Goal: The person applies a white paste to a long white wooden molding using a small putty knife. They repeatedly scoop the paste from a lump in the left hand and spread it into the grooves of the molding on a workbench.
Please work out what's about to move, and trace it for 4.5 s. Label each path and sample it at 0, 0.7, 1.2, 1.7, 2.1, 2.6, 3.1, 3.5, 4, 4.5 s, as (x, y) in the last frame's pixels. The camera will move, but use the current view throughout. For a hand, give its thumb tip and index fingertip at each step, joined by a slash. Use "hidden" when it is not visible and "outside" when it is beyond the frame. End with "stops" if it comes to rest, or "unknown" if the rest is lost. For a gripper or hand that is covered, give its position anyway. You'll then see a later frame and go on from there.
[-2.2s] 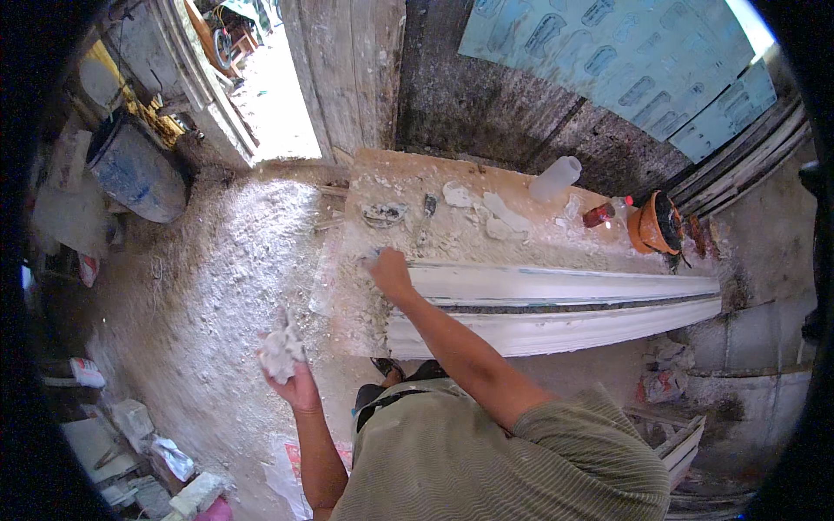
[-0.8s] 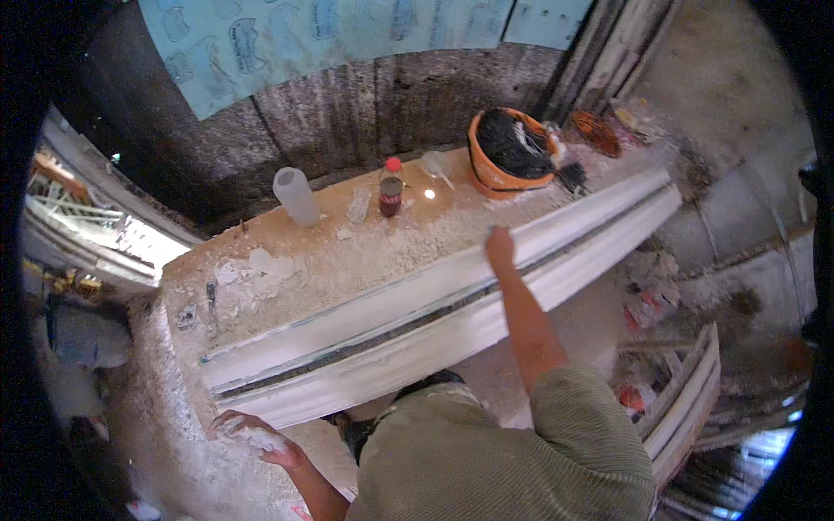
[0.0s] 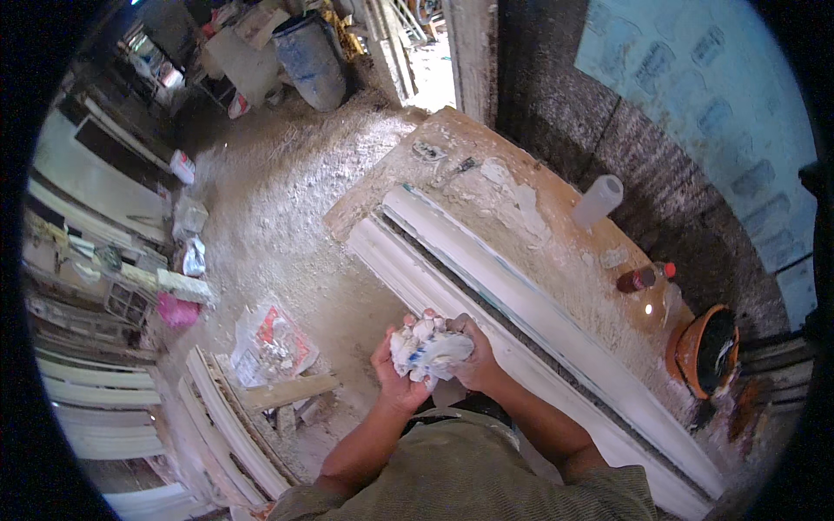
small blue and white scraper: (424, 353) (399, 208) (420, 227) (551, 342) (627, 396) (477, 373) (367, 239) (364, 240) (379, 252) (434, 309)
lump of white paste: (424, 349) (275, 299) (307, 335) (422, 390) (492, 403) (461, 375) (359, 302) (360, 265) (376, 273) (438, 334)
left hand: (386, 331)/(407, 319) (257, 304)/(258, 287) (289, 337)/(290, 322) (402, 382)/(410, 372) (477, 389)/(494, 383) (444, 361)/(462, 353) (341, 302)/(350, 289) (360, 260)/(360, 254) (377, 267)/(373, 260) (429, 325)/(426, 314)
right hand: (436, 364)/(443, 332) (397, 216)/(402, 206) (425, 227)/(423, 223) (554, 343)/(549, 341) (633, 398)/(628, 388) (495, 376)/(475, 370) (370, 242)/(371, 234) (369, 241)/(369, 236) (382, 254)/(384, 249) (437, 304)/(441, 296)

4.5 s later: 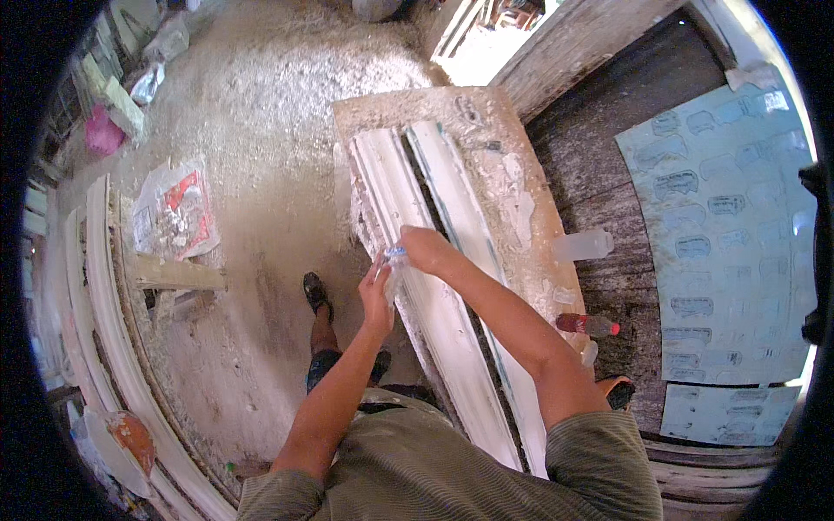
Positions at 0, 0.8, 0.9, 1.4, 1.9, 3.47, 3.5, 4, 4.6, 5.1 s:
small blue and white scraper: (395, 253) (392, 289) (395, 227) (364, 163) (413, 311) (413, 289) (408, 274) (344, 168) (456, 429) (486, 460)
lump of white paste: (390, 280) (341, 221) (322, 213) (296, 246) (347, 284) (338, 299) (335, 297) (302, 269) (346, 363) (441, 440)
left hand: (387, 267)/(385, 254) (318, 212)/(334, 194) (299, 202)/(313, 185) (280, 226)/(280, 221) (325, 278)/(336, 260) (314, 289)/(325, 267) (313, 287)/(322, 265) (281, 258)/(293, 242) (328, 351)/(342, 338) (438, 423)/(455, 429)
right hand: (403, 249)/(409, 243) (399, 291)/(394, 263) (396, 240)/(401, 222) (373, 165)/(375, 163) (427, 311)/(428, 309) (412, 306)/(413, 292) (410, 283)/(410, 269) (354, 162)/(353, 162) (459, 427)/(463, 419) (488, 467)/(487, 455)

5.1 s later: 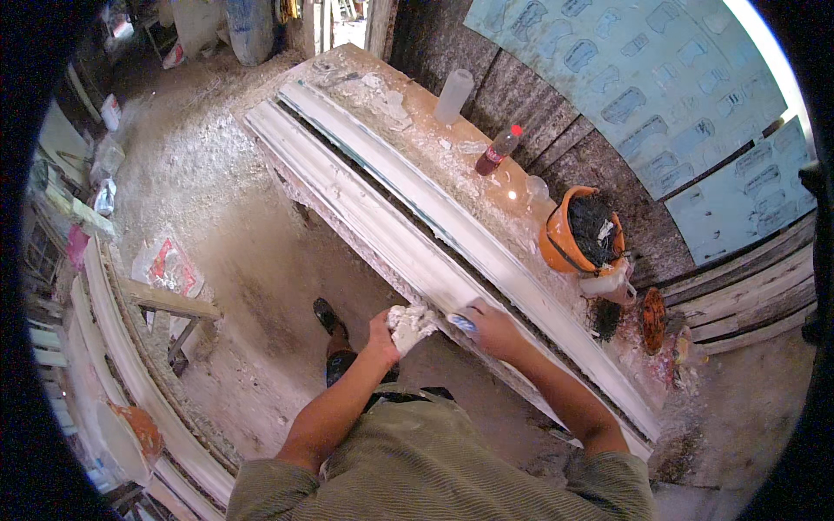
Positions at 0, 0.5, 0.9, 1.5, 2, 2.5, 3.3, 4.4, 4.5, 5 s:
small blue and white scraper: (461, 323) (366, 248) (338, 210) (408, 282) (459, 324) (451, 350) (470, 340) (402, 302) (368, 253) (368, 251)
lump of white paste: (410, 326) (312, 262) (338, 240) (419, 299) (461, 350) (424, 343) (424, 360) (390, 321) (369, 313) (340, 336)
left hand: (399, 308)/(416, 304) (291, 256)/(304, 240) (325, 236)/(331, 225) (405, 295)/(401, 283) (447, 345)/(454, 331) (402, 342)/(408, 321) (404, 354)/(412, 343) (368, 317)/(377, 300) (346, 311)/(353, 294) (320, 334)/(324, 318)
right hand: (468, 331)/(460, 316) (376, 250)/(364, 238) (345, 207)/(340, 205) (417, 273)/(418, 274) (474, 321)/(471, 316) (471, 355)/(457, 337) (482, 335)/(468, 331) (405, 307)/(391, 290) (375, 258)/(363, 243) (376, 240)/(368, 241)

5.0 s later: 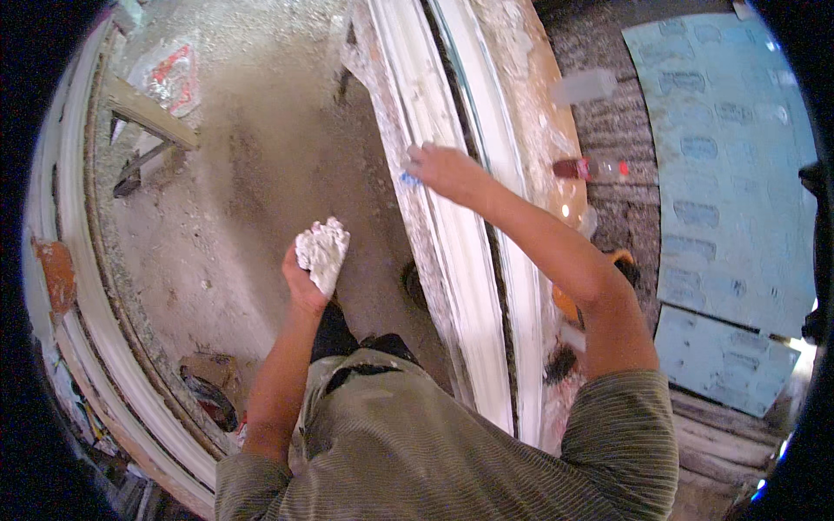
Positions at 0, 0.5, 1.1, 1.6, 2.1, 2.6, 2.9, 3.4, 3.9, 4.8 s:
small blue and white scraper: (409, 178) (464, 395) (466, 405) (466, 304) (459, 332) (472, 386) (477, 407) (479, 436) (487, 422) (469, 456)
lump of white paste: (322, 253) (395, 335) (436, 389) (425, 338) (451, 363) (467, 405) (472, 422) (462, 435) (450, 427) (456, 435)
left hand: (300, 239)/(315, 223) (379, 322)/(392, 316) (432, 369)/(452, 369) (416, 328)/(428, 311) (452, 354)/(449, 333) (465, 400)/(462, 383) (469, 419)/(467, 404) (454, 429)/(467, 423) (440, 424)/(453, 415) (445, 430)/(460, 424)
right hand: (425, 172)/(416, 168) (473, 395)/(472, 388) (470, 406)/(475, 396) (471, 311)/(469, 298) (469, 334)/(468, 330) (478, 385)/(484, 378) (482, 408)/(488, 401) (482, 440)/(486, 432) (488, 426)/(489, 415) (473, 458)/(477, 449)

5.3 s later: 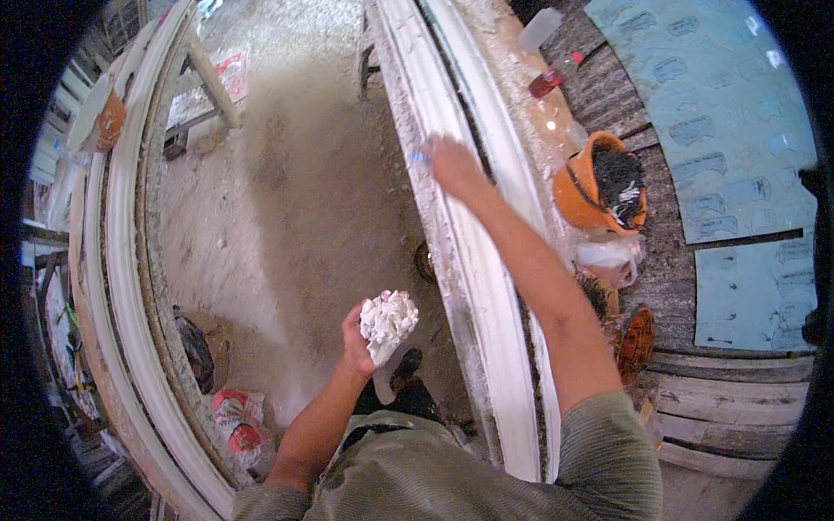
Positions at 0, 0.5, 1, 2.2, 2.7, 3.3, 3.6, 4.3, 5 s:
small blue and white scraper: (420, 158) (456, 283) (499, 458) (487, 344) (490, 335) (492, 385) (500, 416) (516, 465) (507, 434)
lump of white paste: (388, 322) (356, 347) (431, 417) (467, 382) (467, 385) (483, 414) (490, 439) (493, 481) (461, 438)
left hand: (364, 300)/(387, 292) (333, 334)/(352, 317) (417, 406)/(435, 398) (458, 374)/(467, 358) (460, 379)/(468, 362) (479, 402)/(482, 386) (488, 430)/(489, 413) (487, 474)/(500, 470) (445, 432)/(464, 421)
right hand: (436, 159)/(423, 151) (476, 283)/(464, 275) (509, 459)/(506, 453) (496, 348)/(495, 345) (494, 342)/(494, 329) (505, 389)/(499, 380) (507, 420)/(502, 413) (517, 473)/(518, 464) (509, 440)/(513, 429)

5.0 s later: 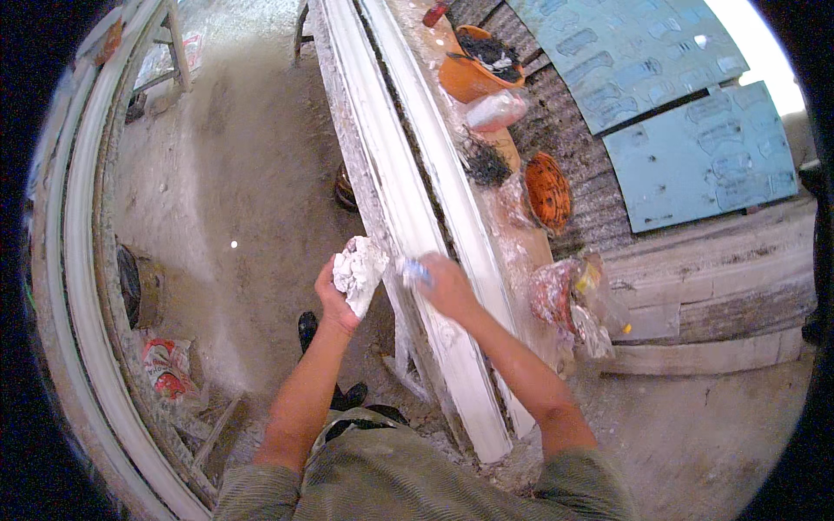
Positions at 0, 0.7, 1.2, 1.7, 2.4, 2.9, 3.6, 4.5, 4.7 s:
small blue and white scraper: (414, 271) (394, 187) (404, 251) (445, 384) (473, 410) (424, 418) (429, 330) (487, 462) (495, 438)
lump of white paste: (358, 271) (373, 288) (385, 310) (430, 402) (444, 433) (431, 367) (348, 399) (376, 420) (393, 413)
left hand: (338, 258)/(358, 243) (360, 271)/(376, 266) (375, 292)/(390, 286) (432, 380)/(444, 384) (445, 416)/(461, 421) (409, 360)/(429, 349) (334, 384)/(352, 368) (348, 403)/(377, 389) (369, 400)/(396, 384)
right hand: (419, 279)/(421, 265) (397, 193)/(395, 185) (411, 252)/(412, 246) (454, 383)/(452, 377) (475, 421)/(476, 411) (431, 426)/(439, 406) (442, 334)/(440, 331) (491, 456)/(492, 450) (493, 445)/(493, 431)

